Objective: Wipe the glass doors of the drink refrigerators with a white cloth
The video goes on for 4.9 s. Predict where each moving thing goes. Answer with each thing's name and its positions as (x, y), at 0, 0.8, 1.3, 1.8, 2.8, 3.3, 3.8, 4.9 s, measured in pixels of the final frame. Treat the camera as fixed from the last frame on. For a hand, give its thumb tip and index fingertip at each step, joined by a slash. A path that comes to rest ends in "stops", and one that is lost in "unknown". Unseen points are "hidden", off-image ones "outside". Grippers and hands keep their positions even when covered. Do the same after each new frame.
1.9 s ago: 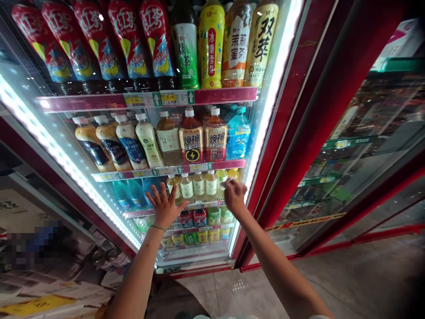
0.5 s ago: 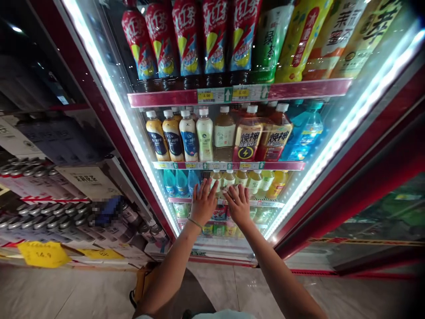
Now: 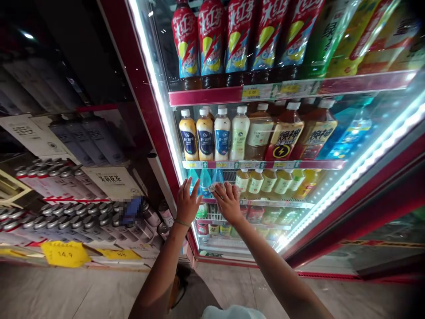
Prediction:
white cloth: (215, 188) (254, 189) (314, 195) (336, 194) (312, 215) (318, 222) (322, 220) (311, 211)
left hand: (201, 194)/(199, 180) (204, 203)/(209, 192) (242, 205)/(249, 193) (283, 209)/(298, 197) (276, 210)/(285, 199) (295, 221)/(305, 212) (295, 219)/(305, 214) (268, 219)/(277, 219)
right hand: (220, 196)/(212, 189) (241, 198)/(242, 187) (300, 203)/(304, 192) (328, 201)/(326, 192) (301, 219)/(299, 214) (312, 222)/(310, 218) (316, 222)/(318, 215) (304, 218)/(305, 211)

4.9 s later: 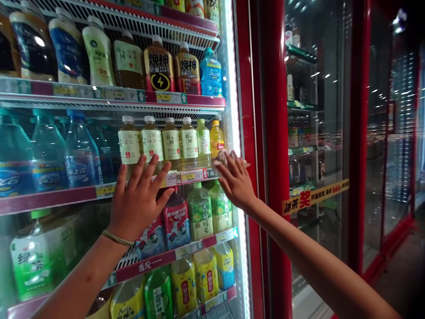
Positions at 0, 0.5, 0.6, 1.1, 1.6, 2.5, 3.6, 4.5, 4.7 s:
white cloth: (223, 159) (227, 172) (240, 165) (226, 152) (215, 151) (199, 165) (239, 163) (218, 154) (196, 179)
right hand: (223, 177)/(219, 162) (223, 186)/(217, 172) (230, 181)/(226, 166) (220, 173)/(216, 158) (213, 174)/(208, 156) (204, 186)/(197, 168) (231, 179)/(230, 163) (212, 178)/(209, 161) (199, 193)/(189, 178)

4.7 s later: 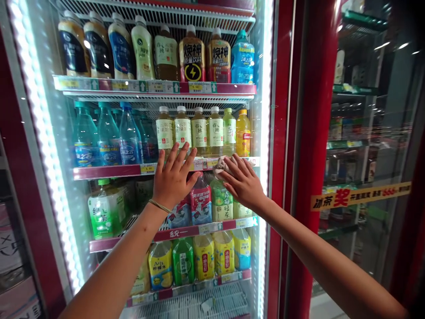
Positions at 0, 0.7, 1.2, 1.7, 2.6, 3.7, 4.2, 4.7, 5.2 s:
white cloth: (222, 165) (206, 141) (184, 158) (190, 168) (181, 150) (131, 173) (130, 166) (114, 156) (102, 186)
left hand: (198, 173)/(198, 149) (169, 175)/(163, 151) (163, 174)/(156, 150) (159, 173)/(150, 150) (127, 177)/(124, 159) (99, 181)/(104, 164) (90, 187)/(94, 169) (87, 186)/(85, 169) (80, 184)/(76, 168)
right hand: (224, 178)/(217, 162) (206, 167)/(200, 149) (191, 176)/(181, 159) (193, 181)/(181, 166) (174, 175)/(162, 156) (140, 187)/(123, 170) (130, 186)/(110, 171) (121, 185)/(105, 168) (118, 196)/(99, 183)

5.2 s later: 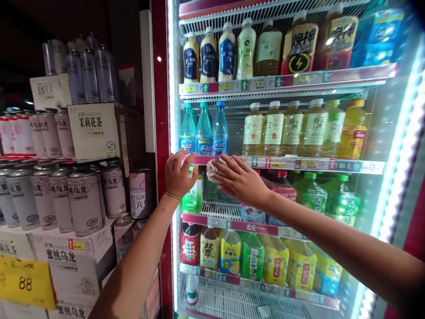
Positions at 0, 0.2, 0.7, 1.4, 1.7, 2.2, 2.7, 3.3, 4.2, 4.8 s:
white cloth: (212, 170) (231, 145) (210, 132) (180, 140) (175, 153) (164, 144) (164, 179) (193, 162) (225, 156) (223, 177)
left hand: (195, 166)/(196, 153) (195, 166)/(196, 154) (190, 174)/(193, 162) (182, 198)/(186, 186) (182, 198)/(186, 187) (186, 216)/(186, 201) (186, 227)/(184, 213) (187, 224)/(186, 211) (210, 216)/(212, 203) (213, 206)/(214, 193)
right hand: (223, 181)/(213, 167) (229, 168)/(219, 154) (216, 155)/(205, 141) (184, 157)/(172, 148) (180, 162)/(167, 156) (172, 164)/(158, 157) (173, 185)/(163, 179) (196, 178)/(184, 168) (230, 173)/(218, 164) (233, 187)/(219, 179)

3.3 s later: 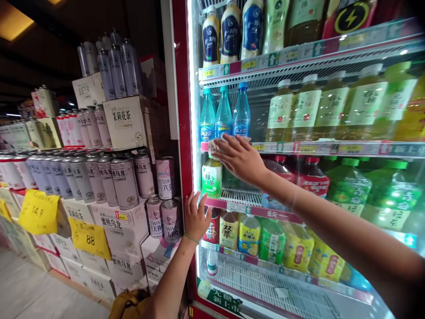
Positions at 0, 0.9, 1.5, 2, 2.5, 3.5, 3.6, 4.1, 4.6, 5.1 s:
white cloth: (215, 148) (248, 141) (245, 163) (254, 161) (268, 164) outside outside outside outside outside
left hand: (209, 206)/(208, 194) (231, 200)/(233, 188) (234, 191)/(236, 179) (233, 192)/(235, 179) (245, 189)/(248, 174) (347, 187)/(371, 166) stops
right hand: (217, 164)/(206, 155) (253, 159)/(241, 150) (256, 173)/(242, 165) (265, 174)/(251, 163) (278, 181)/(265, 167) (420, 189)/outside outside outside outside outside

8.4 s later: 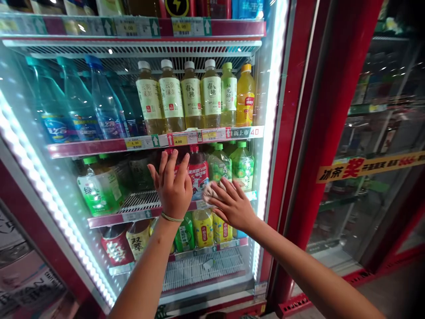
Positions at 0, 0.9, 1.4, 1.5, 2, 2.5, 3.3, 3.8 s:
white cloth: (210, 192) (197, 194) (201, 198) (210, 156) (195, 151) (196, 209) (235, 193) (184, 155)
left hand: (183, 174)/(188, 157) (171, 187)/(172, 172) stops
right hand: (216, 202)/(210, 189) (203, 201)/(192, 190) (208, 202)/(194, 195) (212, 182)/(200, 170) (205, 183)/(191, 173) (207, 211)/(191, 204) (239, 201)/(230, 193) (189, 174)/(180, 157)

